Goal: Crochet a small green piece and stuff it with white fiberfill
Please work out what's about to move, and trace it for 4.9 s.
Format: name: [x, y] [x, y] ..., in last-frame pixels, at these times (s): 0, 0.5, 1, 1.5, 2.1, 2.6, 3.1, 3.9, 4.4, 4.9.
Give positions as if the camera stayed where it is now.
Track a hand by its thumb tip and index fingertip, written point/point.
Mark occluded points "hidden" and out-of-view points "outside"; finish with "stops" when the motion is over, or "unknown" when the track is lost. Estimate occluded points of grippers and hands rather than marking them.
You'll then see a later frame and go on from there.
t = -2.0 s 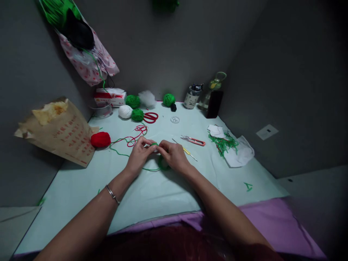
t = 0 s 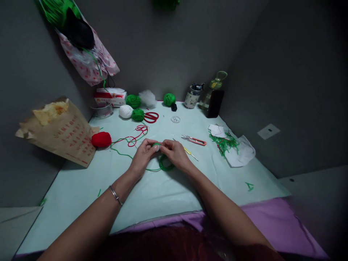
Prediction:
small green crocheted ball: [157, 146] [154, 147] [156, 148] [154, 146] [161, 146] [161, 149] [161, 153] [163, 152] [153, 144] [157, 143]
small white fiberfill tuft: [157, 149] hidden hidden hidden [159, 144] [163, 144] hidden hidden hidden hidden
left hand: [161, 146]/[157, 144] [157, 151]/[156, 146] [158, 153]/[161, 148] [158, 141]/[157, 137] [158, 142]/[156, 143] [163, 154]/[164, 144] [161, 156]/[162, 153] [164, 146]/[160, 149] [156, 144]/[151, 141] [158, 144]/[160, 138]
right hand: [159, 147]/[165, 153] [158, 151]/[161, 158] [157, 154]/[160, 159] [156, 152]/[157, 158] [157, 149]/[157, 146] [160, 147]/[164, 152] [166, 146]/[166, 152] [165, 142]/[167, 150] [154, 150]/[156, 159] [157, 144]/[159, 158]

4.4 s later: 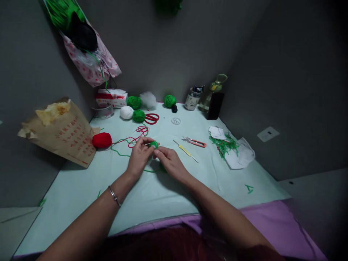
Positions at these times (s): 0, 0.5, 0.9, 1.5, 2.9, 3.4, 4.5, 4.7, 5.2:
small green crocheted ball: [154, 145] [157, 144] [154, 144] [149, 140] [154, 146] [148, 141] [153, 144] [152, 141] [153, 139]
yellow crochet hook: [185, 151] [185, 151] [185, 151] [182, 149] [164, 160] [168, 165] [168, 161] [175, 163] [177, 156]
left hand: [157, 146]/[152, 142] [159, 146]/[161, 139] [157, 144]/[153, 139] [152, 142]/[151, 136] [157, 147]/[159, 143] [153, 143]/[149, 138] [153, 146]/[157, 140] [151, 144]/[152, 136] [156, 142]/[155, 133]
right hand: [155, 151]/[157, 160] [158, 145]/[159, 159] [153, 157]/[151, 161] [180, 148]/[177, 149] [156, 156]/[156, 157] [157, 154]/[151, 159] [156, 151]/[154, 155] [156, 155]/[150, 163] [164, 144]/[163, 136]

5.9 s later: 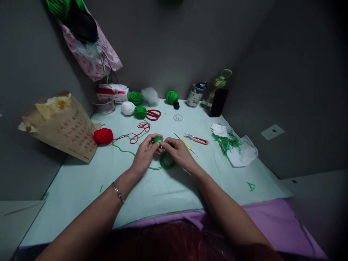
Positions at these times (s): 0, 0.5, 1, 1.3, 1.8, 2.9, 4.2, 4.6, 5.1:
small green crocheted ball: [158, 141] [156, 144] [129, 127] [111, 124] [111, 126] [156, 144] [181, 148] [178, 150] [173, 135]
yellow crochet hook: [186, 145] [186, 145] [186, 145] [186, 145] [186, 145] [188, 130] [200, 152] [201, 153] [195, 139]
coil of green yarn: [167, 160] [167, 160] [167, 160] [173, 152] [166, 165] [171, 164] stops
left hand: [162, 142]/[162, 137] [162, 146]/[161, 141] [133, 127]/[130, 123] [111, 121]/[109, 120] [104, 117]/[106, 115] [157, 140]/[156, 141] [143, 122]/[141, 144] [170, 136]/[170, 123] [173, 141]/[173, 128]
right hand: [159, 143]/[162, 152] [161, 148]/[160, 155] [166, 147]/[162, 151] [196, 126]/[192, 132] [230, 133]/[228, 141] [185, 130]/[182, 132] [185, 146]/[183, 142] [183, 142]/[178, 141] [178, 128]/[175, 127]

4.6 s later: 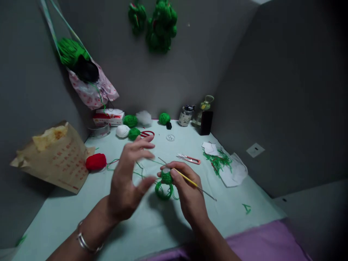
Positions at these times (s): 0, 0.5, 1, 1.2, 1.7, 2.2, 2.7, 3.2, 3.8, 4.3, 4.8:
small green crocheted ball: [166, 176] [162, 161] [160, 152] [160, 155] [161, 156] [163, 154] [161, 154] [163, 155] [162, 157] [161, 156] [168, 154]
yellow crochet hook: [187, 179] [181, 165] [178, 156] [179, 156] [185, 153] [184, 158] [184, 148] [188, 149] [191, 147] [188, 159] [180, 177]
left hand: [154, 171]/[156, 157] [163, 166]/[163, 154] [159, 158]/[162, 132] [160, 159]/[163, 133] [166, 161]/[159, 135] [167, 159]/[156, 129] [166, 159]/[159, 132] [168, 158]/[160, 133] [163, 163]/[164, 134] [161, 160]/[165, 135] [165, 153]/[165, 138]
right hand: [171, 168]/[167, 167] [166, 155]/[164, 153] [165, 149]/[162, 147] [165, 152]/[159, 147] [172, 152]/[169, 147] [171, 153]/[167, 145] [177, 148]/[173, 145] [180, 148]/[175, 147] [179, 150]/[173, 150] [173, 157]/[166, 153] [171, 164]/[164, 156]

